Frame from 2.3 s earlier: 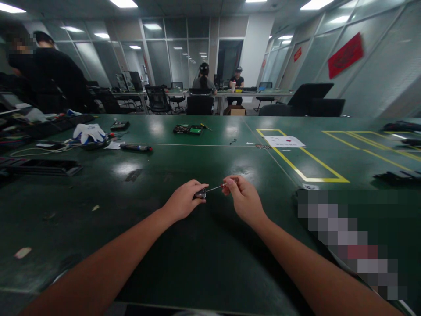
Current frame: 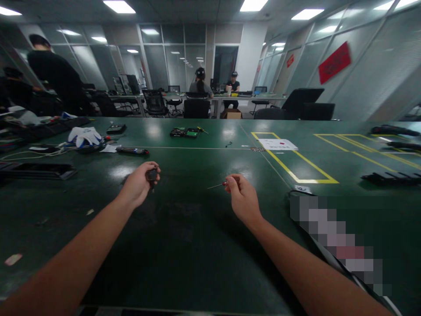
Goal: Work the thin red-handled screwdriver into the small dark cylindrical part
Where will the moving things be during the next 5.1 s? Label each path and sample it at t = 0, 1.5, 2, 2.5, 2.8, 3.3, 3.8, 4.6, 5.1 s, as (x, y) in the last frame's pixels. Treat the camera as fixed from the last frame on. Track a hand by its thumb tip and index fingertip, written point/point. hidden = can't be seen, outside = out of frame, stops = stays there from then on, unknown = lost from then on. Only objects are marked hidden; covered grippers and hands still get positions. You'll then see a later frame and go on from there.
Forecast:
small dark cylindrical part: (152, 176) hidden hidden (63, 187) (116, 182) (190, 186) (195, 192) stops
small round silver-rimmed cap: hidden hidden hidden hidden hidden (192, 184) (199, 191) stops
right hand: (229, 177)/(225, 181) (227, 178)/(223, 182) (227, 178)/(223, 182) (220, 181)/(219, 179) (219, 182)/(218, 178) (217, 183)/(220, 189) (231, 174)/(225, 178) (223, 179)/(219, 182) (223, 181)/(219, 183)

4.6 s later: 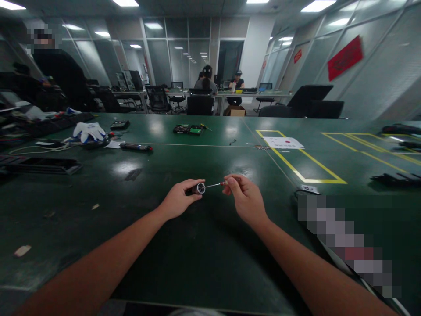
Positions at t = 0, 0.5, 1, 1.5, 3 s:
thin red-handled screwdriver: (222, 183) (221, 185) (225, 183) (229, 180) (228, 181)
small dark cylindrical part: (197, 189) (198, 189) (200, 189) (198, 191) (190, 181)
small round silver-rimmed cap: (201, 188) (202, 187) (207, 189) (229, 194) hidden
left hand: (201, 196)/(206, 181) (200, 195)/(206, 181) (202, 195)/(211, 182) (202, 197)/(206, 185) (194, 179)/(197, 182)
right hand: (228, 177)/(224, 180) (228, 178)/(224, 180) (237, 173)/(233, 180) (242, 172)/(238, 177) (239, 173)/(236, 177)

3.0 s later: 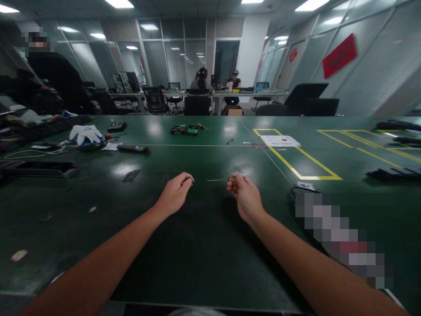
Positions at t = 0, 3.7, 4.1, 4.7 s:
small dark cylindrical part: (187, 181) hidden (145, 177) (194, 190)
right hand: (236, 172)/(232, 176) (228, 173)/(227, 177) stops

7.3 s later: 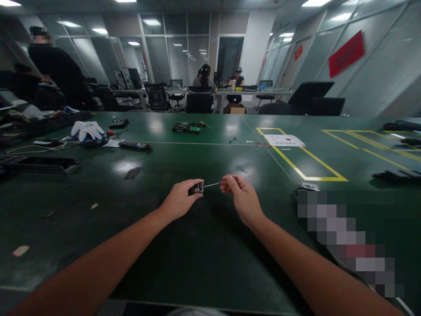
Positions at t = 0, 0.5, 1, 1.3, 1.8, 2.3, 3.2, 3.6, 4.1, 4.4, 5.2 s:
small dark cylindrical part: (197, 188) (198, 189) (199, 192) (199, 191) (198, 189) (174, 185) (128, 175) (81, 173) (63, 183) (61, 183) (57, 183)
small round silver-rimmed cap: (201, 187) (202, 189) (204, 191) (206, 190) (206, 194) hidden hidden hidden hidden hidden hidden
left hand: (201, 195)/(205, 181) (201, 194)/(206, 182) (201, 196)/(208, 183) (202, 196)/(209, 182) (200, 195)/(206, 185) (206, 199)/(209, 196) (136, 165)/(134, 165) (88, 164)/(83, 162) (61, 179)/(62, 175) (55, 179)/(58, 174) (51, 179)/(52, 174)

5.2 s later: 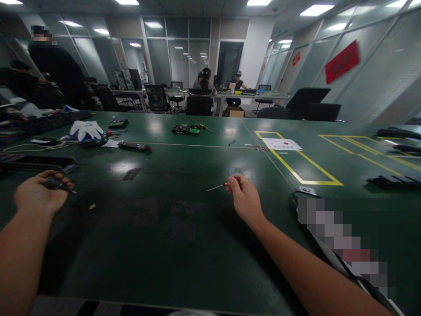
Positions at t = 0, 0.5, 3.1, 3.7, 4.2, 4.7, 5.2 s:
small dark cylindrical part: (55, 183) (56, 183) (75, 177) (187, 184) (193, 192) (192, 190) (197, 189)
small round silver-rimmed cap: hidden hidden hidden (188, 182) (197, 191) (196, 189) (201, 188)
left hand: (50, 178)/(51, 174) (47, 179)/(51, 174) (82, 175)/(84, 170) (188, 189)/(190, 177) (198, 199)/(202, 187) (198, 197)/(201, 185) (203, 195)/(206, 182)
right hand: (231, 177)/(227, 183) (230, 177)/(226, 182) (230, 177)/(226, 182) (232, 176)/(227, 178) (224, 181)/(221, 181) (222, 186)/(217, 187) (229, 177)/(224, 180)

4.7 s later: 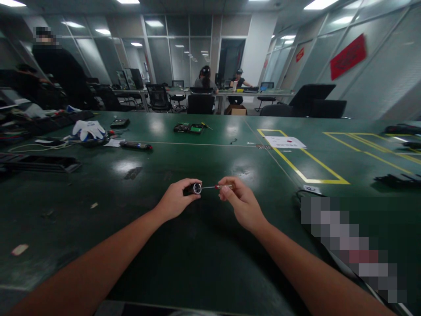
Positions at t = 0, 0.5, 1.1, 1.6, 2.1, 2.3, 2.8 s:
thin red-handled screwdriver: (218, 187) (223, 182) (227, 183) stops
small dark cylindrical part: (193, 189) (199, 188) (201, 192) (201, 194) (200, 192) (198, 192) (193, 189)
small round silver-rimmed cap: (197, 188) (203, 187) (206, 192) (209, 193) (212, 200) (212, 200) hidden
left hand: (199, 196)/(202, 183) (204, 194)/(207, 180) (205, 198)/(211, 186) (207, 199)/(212, 185) (203, 197)/(208, 191) (208, 204)/(215, 198) (201, 190)/(203, 191)
right hand: (223, 185)/(218, 186) (231, 176)/(226, 179) (237, 173)/(232, 178) (234, 175)/(230, 181) (238, 173)/(233, 180) stops

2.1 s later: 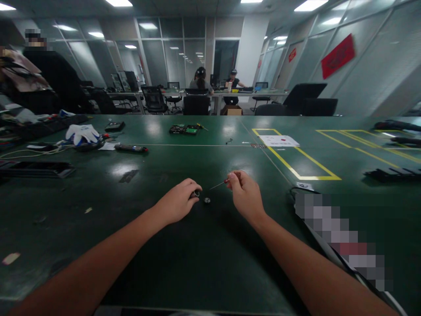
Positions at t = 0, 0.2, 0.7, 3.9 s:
left hand: (198, 198)/(203, 191) (203, 204)/(210, 198) (196, 190)/(198, 191) unknown

